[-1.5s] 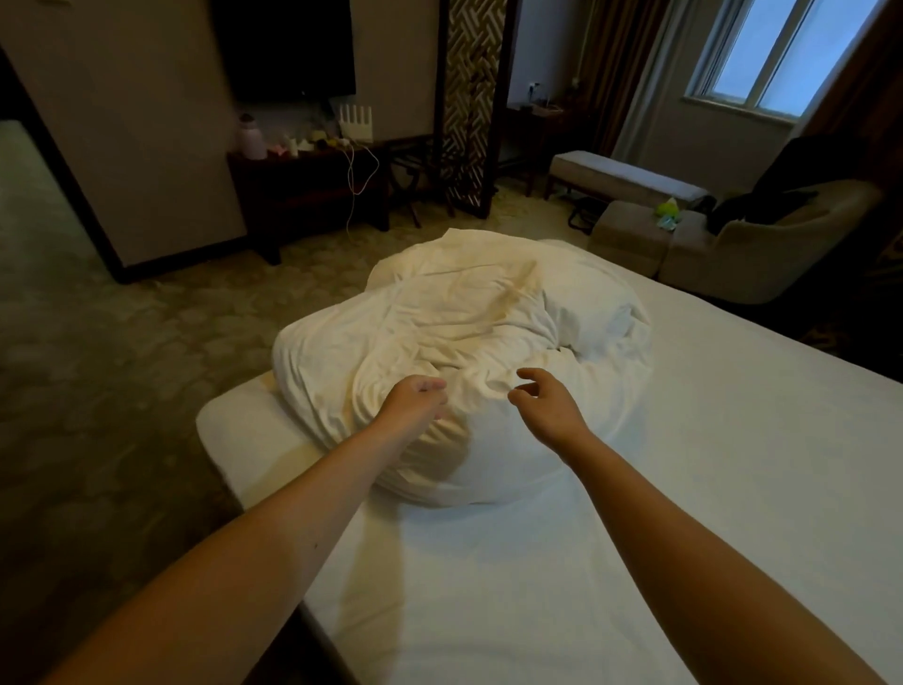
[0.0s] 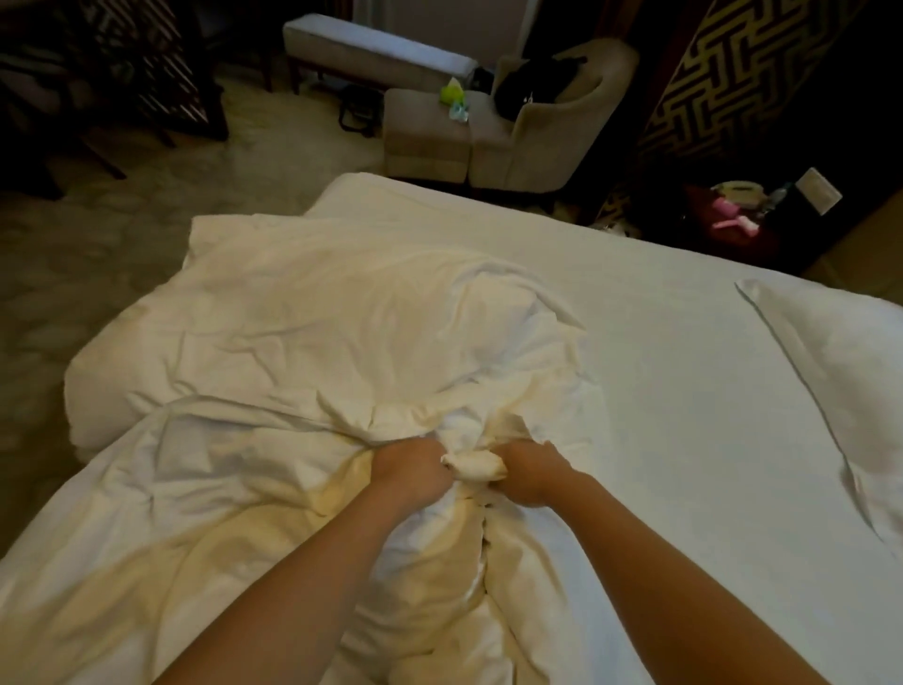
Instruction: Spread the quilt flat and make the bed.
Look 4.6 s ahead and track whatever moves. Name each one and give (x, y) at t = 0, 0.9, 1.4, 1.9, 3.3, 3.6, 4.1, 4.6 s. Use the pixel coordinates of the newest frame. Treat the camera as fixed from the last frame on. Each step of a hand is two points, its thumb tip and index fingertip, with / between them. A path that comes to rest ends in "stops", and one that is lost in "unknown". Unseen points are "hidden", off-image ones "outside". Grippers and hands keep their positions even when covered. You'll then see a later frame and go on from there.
white quilt: (332, 431) outside outside outside outside outside outside outside
left hand: (441, 455)/(434, 459) outside outside outside outside unknown
right hand: (483, 480)/(483, 458) outside outside unknown

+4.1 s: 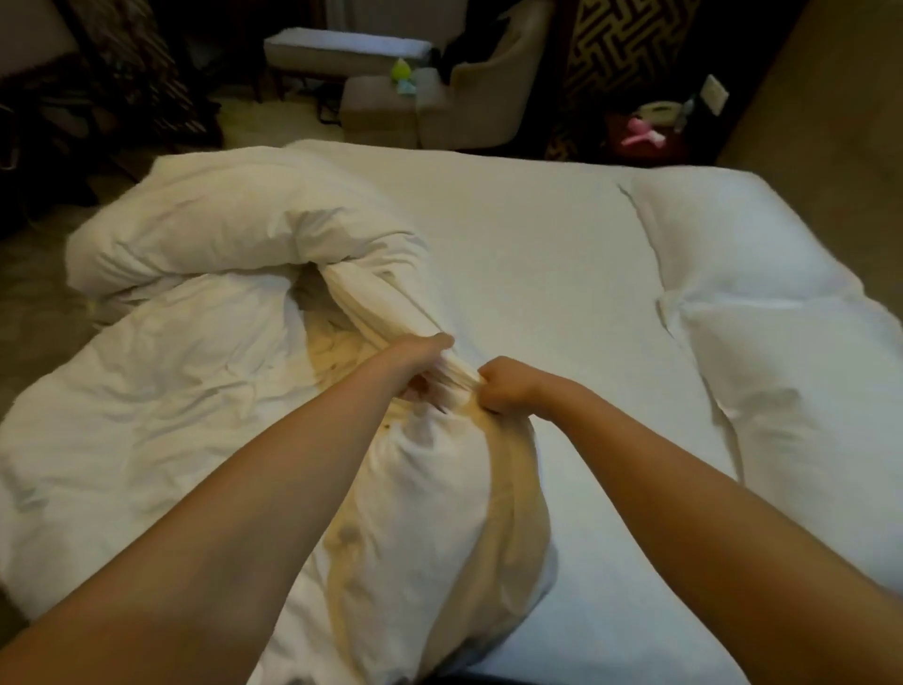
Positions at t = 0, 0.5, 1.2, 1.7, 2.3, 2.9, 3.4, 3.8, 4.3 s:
white quilt: (268, 395) (419, 371) (349, 320) (349, 320) (349, 320) (349, 320) (349, 320) (326, 319) (263, 319)
left hand: (454, 339)/(440, 367) (620, 322)/(614, 336) (545, 400)/(548, 393) (268, 444)/(267, 428) outside (8, 358)/(23, 352) (125, 341)/(118, 320) (110, 346)/(94, 338) (7, 333)/(36, 327)
right hand: (487, 397)/(479, 401) (697, 397)/(702, 412) (603, 383)/(585, 359) (312, 408)/(299, 383) outside (52, 340)/(69, 328) (137, 322)/(164, 311) (132, 315)/(181, 311) (58, 315)/(70, 317)

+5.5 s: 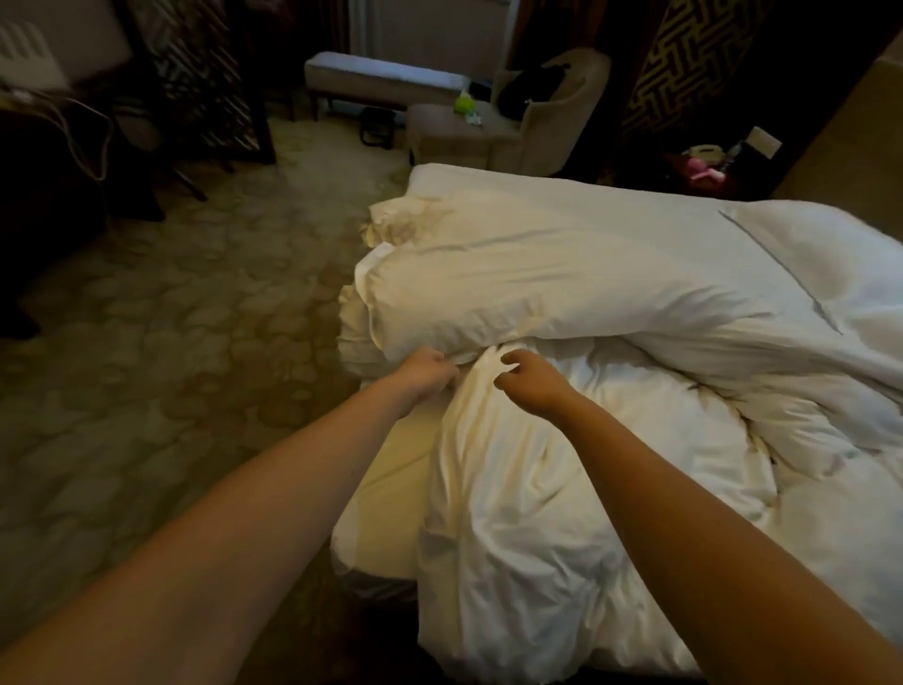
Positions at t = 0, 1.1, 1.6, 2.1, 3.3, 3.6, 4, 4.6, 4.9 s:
white quilt: (621, 388) (495, 282) (452, 207) (449, 139) (493, 77) (494, 78) (505, 90) (506, 114) (504, 115)
left hand: (453, 369)/(451, 370) (372, 300)/(400, 268) (415, 153)/(422, 150) (439, 80)/(447, 74) (511, 77)/(518, 76) (516, 95)/(528, 99) (482, 99)/(491, 108) (461, 126)/(480, 141) (454, 132)/(480, 149)
right hand: (498, 375)/(503, 355) (409, 288)/(419, 302) (438, 145)/(444, 152) (461, 75)/(470, 81) (524, 71)/(521, 68) (508, 82)/(514, 87) (471, 98)/(475, 105) (462, 133)/(444, 140) (459, 140)/(460, 140)

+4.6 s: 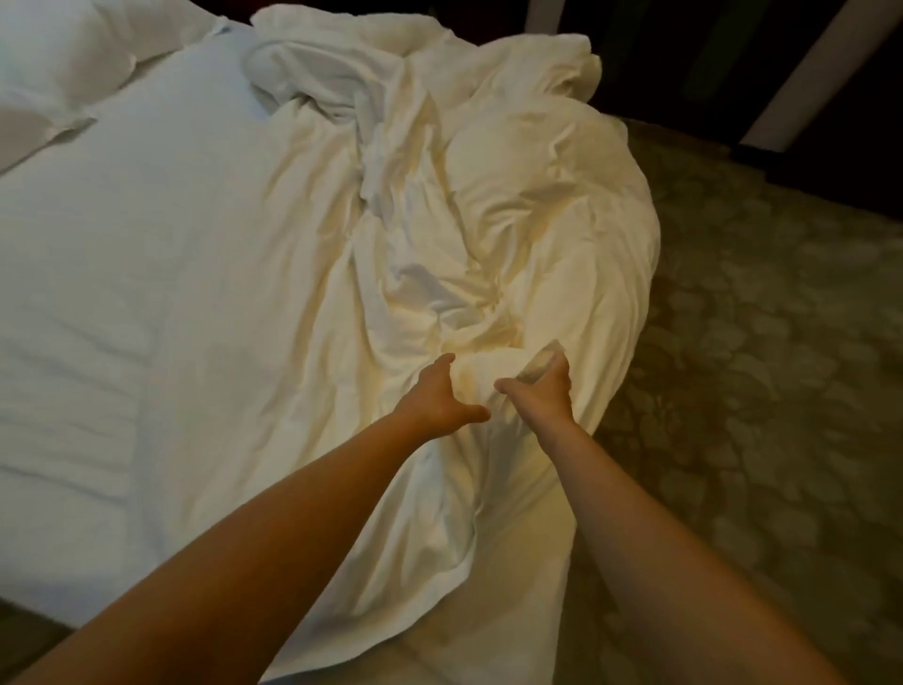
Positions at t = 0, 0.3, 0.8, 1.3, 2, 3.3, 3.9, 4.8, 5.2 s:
white quilt: (409, 268) (422, 261) (380, 263) (257, 290) outside outside (194, 281) (194, 281) (153, 287)
left hand: (492, 412)/(450, 352) (510, 414)/(452, 349) (401, 397)/(394, 353) (43, 412)/(67, 372) outside outside outside outside outside
right hand: (495, 380)/(554, 347) (501, 380)/(496, 384) (403, 324)/(437, 350) (141, 353)/(177, 361) outside outside outside outside outside

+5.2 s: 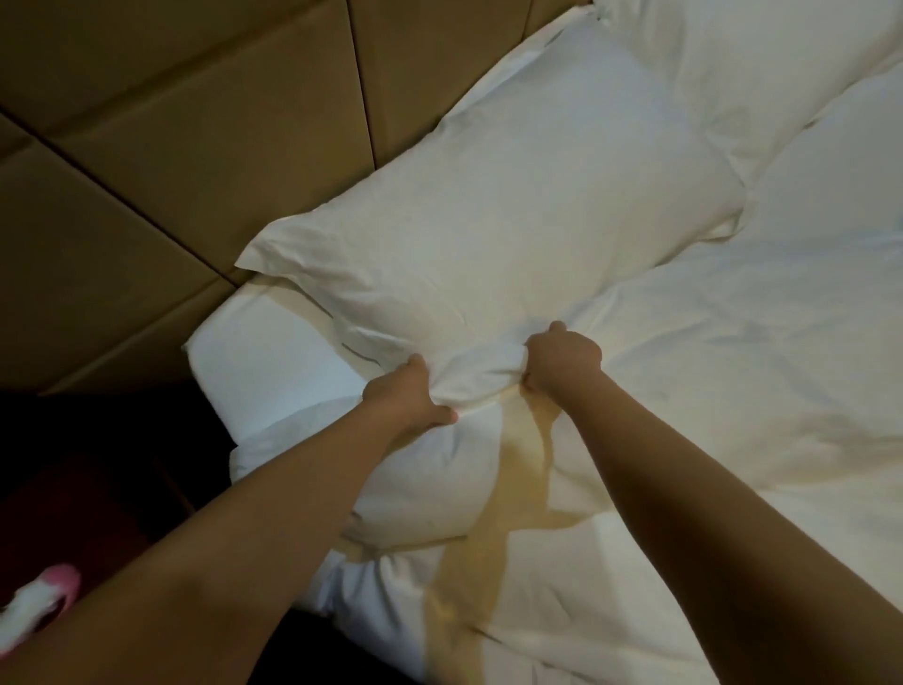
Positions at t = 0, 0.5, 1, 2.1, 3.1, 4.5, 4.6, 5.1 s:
white quilt: (677, 466) (582, 377) (511, 336) outside outside outside outside outside
left hand: (457, 412)/(421, 377) (307, 111)/(300, 119) (251, 157)/(277, 135) outside outside outside outside outside
right hand: (537, 368)/(537, 356) (417, 45)/(403, 30) (325, 125)/(335, 68) outside outside outside outside outside

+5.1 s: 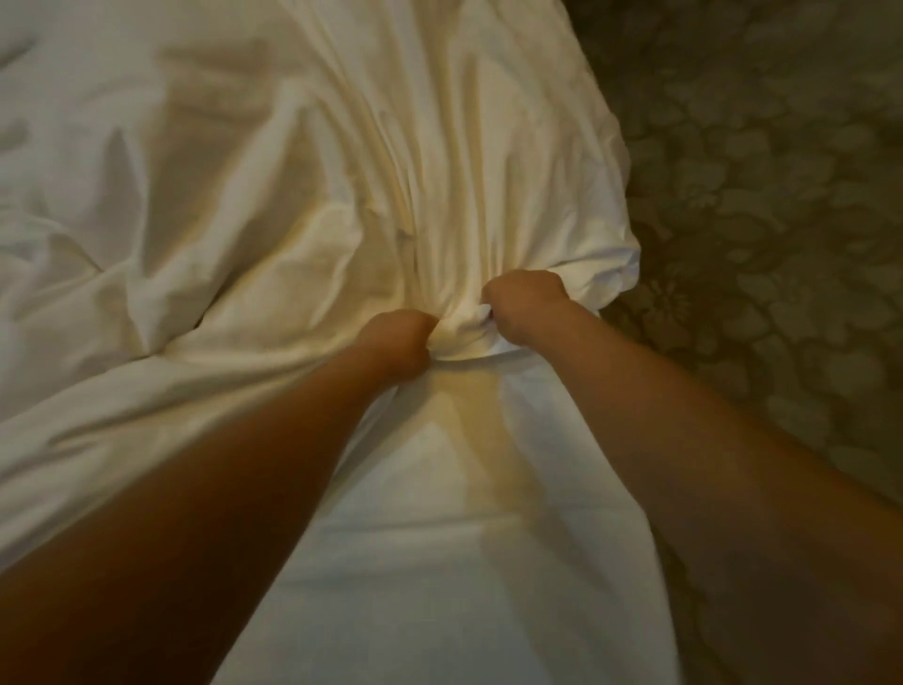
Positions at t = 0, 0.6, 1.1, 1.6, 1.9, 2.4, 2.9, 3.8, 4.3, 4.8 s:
white quilt: (268, 205) hidden hidden hidden hidden (72, 414) (72, 414) (72, 414) (72, 414) (291, 112)
left hand: (424, 351)/(435, 321) outside unknown
right hand: (500, 300)/(492, 296) outside unknown

